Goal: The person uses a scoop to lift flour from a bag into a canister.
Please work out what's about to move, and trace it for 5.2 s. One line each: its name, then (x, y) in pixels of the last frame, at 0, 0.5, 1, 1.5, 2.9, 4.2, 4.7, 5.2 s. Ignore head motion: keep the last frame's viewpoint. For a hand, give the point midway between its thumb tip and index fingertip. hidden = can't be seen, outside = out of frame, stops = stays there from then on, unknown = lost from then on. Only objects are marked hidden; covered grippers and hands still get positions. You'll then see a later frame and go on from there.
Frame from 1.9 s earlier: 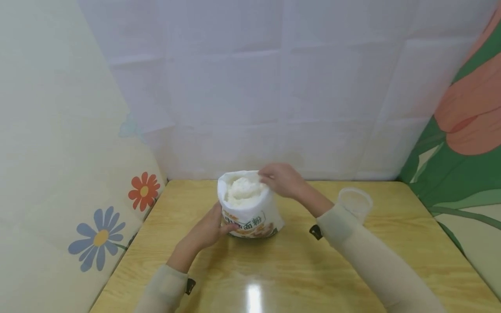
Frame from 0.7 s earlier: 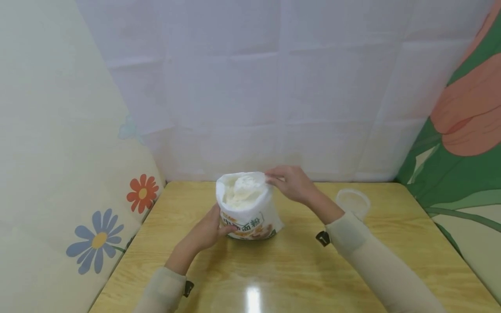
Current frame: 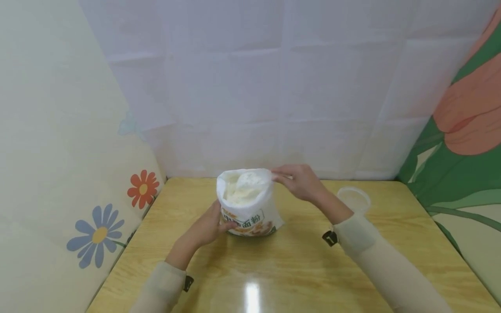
translucent plastic scoop: (258, 179) (265, 176) (280, 171) (296, 169) (346, 175) (369, 188) (372, 191) (375, 193)
right hand: (275, 175) (283, 173) (298, 170) (315, 168) (369, 176) (393, 190) (398, 194) (400, 196)

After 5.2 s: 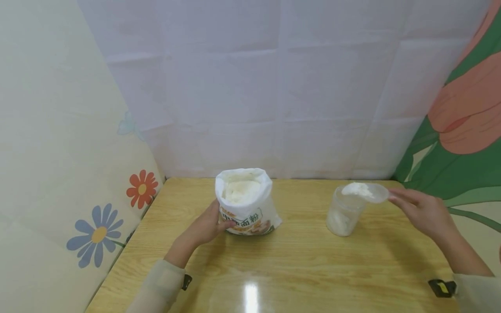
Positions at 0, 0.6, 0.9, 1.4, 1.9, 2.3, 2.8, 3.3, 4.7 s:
right hand: (396, 195) (394, 197) (393, 196) (391, 195) (389, 194) (387, 194) (384, 197) (383, 196) unknown

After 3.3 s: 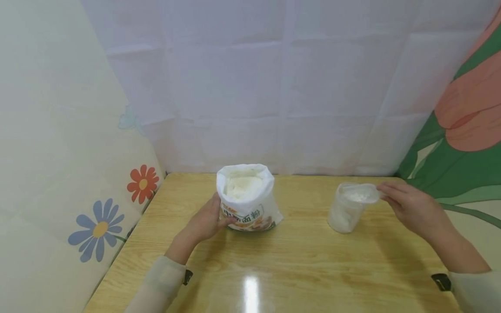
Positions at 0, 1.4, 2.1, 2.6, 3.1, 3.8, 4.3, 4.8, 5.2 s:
translucent plastic scoop: (366, 194) hidden (372, 193) (373, 190) (346, 178) (313, 171) (301, 170) (284, 168) (271, 168)

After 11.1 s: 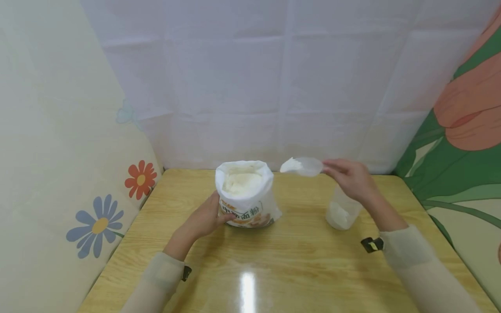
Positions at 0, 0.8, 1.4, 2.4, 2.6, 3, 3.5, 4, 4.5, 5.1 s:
translucent plastic scoop: (307, 167) (333, 172) (351, 178) (375, 185) (376, 186) (378, 188) (377, 188) (376, 188) (374, 188) (371, 188)
right hand: (327, 166) (355, 173) (374, 182) (400, 189) (402, 190) (404, 190) (402, 191) (399, 190) (397, 189) (392, 187)

